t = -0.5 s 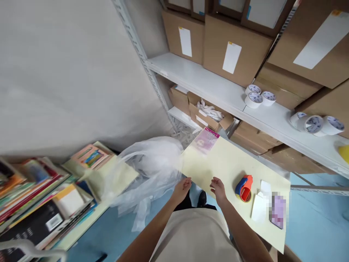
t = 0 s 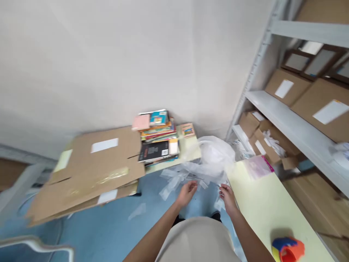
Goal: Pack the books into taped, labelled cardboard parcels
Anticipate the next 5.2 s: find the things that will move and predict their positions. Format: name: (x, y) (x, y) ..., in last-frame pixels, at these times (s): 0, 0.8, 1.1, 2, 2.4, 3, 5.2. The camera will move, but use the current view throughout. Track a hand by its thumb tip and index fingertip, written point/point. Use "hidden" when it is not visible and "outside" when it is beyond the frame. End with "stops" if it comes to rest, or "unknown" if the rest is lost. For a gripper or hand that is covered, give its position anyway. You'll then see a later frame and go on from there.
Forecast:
brown cardboard box with white labels: (92, 167) (92, 167) (96, 166) (43, 199) outside (154, 176) (290, 174)
left hand: (198, 188)/(197, 184) (108, 198)/(108, 199) (103, 195)/(104, 197) outside outside (96, 168)/(91, 166) unknown
right hand: (220, 188)/(221, 186) (136, 180)/(143, 174) (134, 179)/(140, 174) (81, 226)/(97, 216) (122, 198)/(140, 184) (253, 210)/(250, 200) (335, 211)/(323, 191)

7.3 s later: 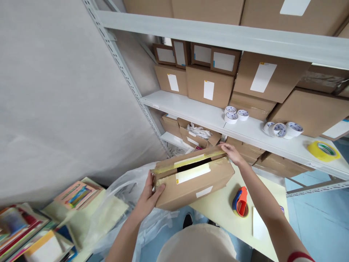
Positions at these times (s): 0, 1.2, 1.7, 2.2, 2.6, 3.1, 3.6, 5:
brown cardboard box with white labels: (192, 179) (195, 178) (199, 178) (203, 190) (203, 185) (198, 191) (197, 192) (200, 191)
orange and blue tape dispenser: (240, 202) (240, 202) (240, 202) (240, 202) (240, 202) (240, 202) (240, 202) (249, 188)
left hand: (162, 182)/(149, 169) (157, 173)/(158, 175) unknown
right hand: (221, 146)/(218, 147) (223, 159)/(220, 149) (236, 164)/(234, 156) (243, 200)/(248, 184) (240, 190)/(246, 177) (229, 198)/(237, 186) (226, 196)/(234, 186) (252, 197)/(256, 188)

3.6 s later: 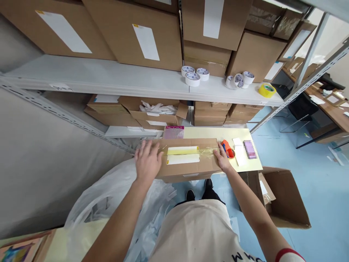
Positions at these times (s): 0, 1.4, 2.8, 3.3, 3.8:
brown cardboard box with white labels: (188, 159) (190, 157) (181, 169) (181, 169) (182, 167)
orange and blue tape dispenser: (227, 149) (227, 137) (193, 148) (200, 151) (202, 150)
left hand: (165, 152)/(163, 143) (215, 174)/(204, 145) (181, 144)/(178, 151) (153, 155)/(153, 161) (155, 158)/(158, 150)
right hand: (214, 149)/(216, 141) (231, 142)/(231, 136) (198, 138)/(203, 144) (202, 141)/(210, 148) (204, 142)/(208, 148)

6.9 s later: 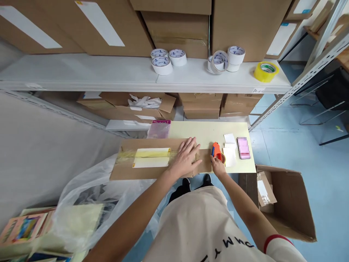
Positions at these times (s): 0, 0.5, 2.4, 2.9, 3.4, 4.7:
brown cardboard box with white labels: (158, 158) (158, 158) (160, 159) (157, 152) (154, 153) (174, 145)
left hand: (199, 160)/(200, 146) (90, 176)/(106, 159) (118, 158)/(128, 138) (110, 143)/(110, 130) (134, 158)/(133, 147) (152, 165)/(139, 139)
right hand: (215, 164)/(210, 155) (193, 185)/(202, 157) (200, 166)/(207, 147) (216, 151)/(215, 136) unknown

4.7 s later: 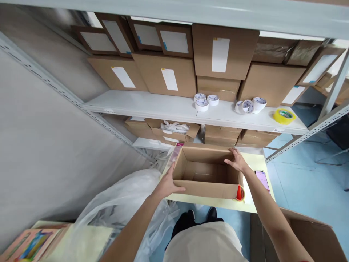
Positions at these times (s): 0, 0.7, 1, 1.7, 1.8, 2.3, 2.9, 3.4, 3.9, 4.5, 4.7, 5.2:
pink book in translucent sleeve: (177, 151) (177, 151) (177, 151) (178, 156) (181, 156) (182, 157) (178, 155) (148, 151) (179, 139) (212, 168) (212, 170) (199, 166)
right hand: (224, 161)/(227, 149) (222, 164)/(231, 147) (173, 203)/(175, 168) (172, 187)/(180, 176) (172, 188)/(179, 176) (172, 188)/(178, 176) (171, 187)/(178, 176) (170, 186)/(174, 168) (226, 184)/(242, 166) (230, 185)/(244, 168) (230, 185)/(244, 168) (253, 175)/(263, 167)

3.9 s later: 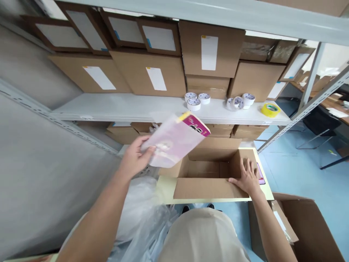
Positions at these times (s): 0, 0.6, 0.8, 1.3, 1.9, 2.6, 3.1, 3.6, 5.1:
brown cardboard box with white labels: (208, 169) (207, 174) (205, 172) (209, 165) (202, 168) (199, 167) (195, 164) (197, 168) (195, 164)
orange and blue tape dispenser: (239, 186) (239, 186) (239, 186) (239, 186) (239, 186) (239, 186) (239, 186) (239, 186) (251, 154)
pink book in translucent sleeve: (176, 140) (211, 165) (211, 166) (199, 164) (199, 164) (199, 164) (199, 164) hidden hidden
left hand: (155, 146)/(153, 138) (202, 159)/(208, 155) (206, 167)/(211, 156) (170, 158)/(148, 153) (169, 168)/(168, 164) (160, 193)/(176, 172) (167, 161)/(161, 155) (167, 165)/(164, 157) (191, 179)/(193, 160)
right hand: (227, 178)/(239, 159) (230, 177)/(241, 160) (230, 177)/(241, 160) (250, 165)/(258, 157) (235, 168)/(233, 158) (230, 187)/(228, 172) (225, 166)/(231, 157) unknown

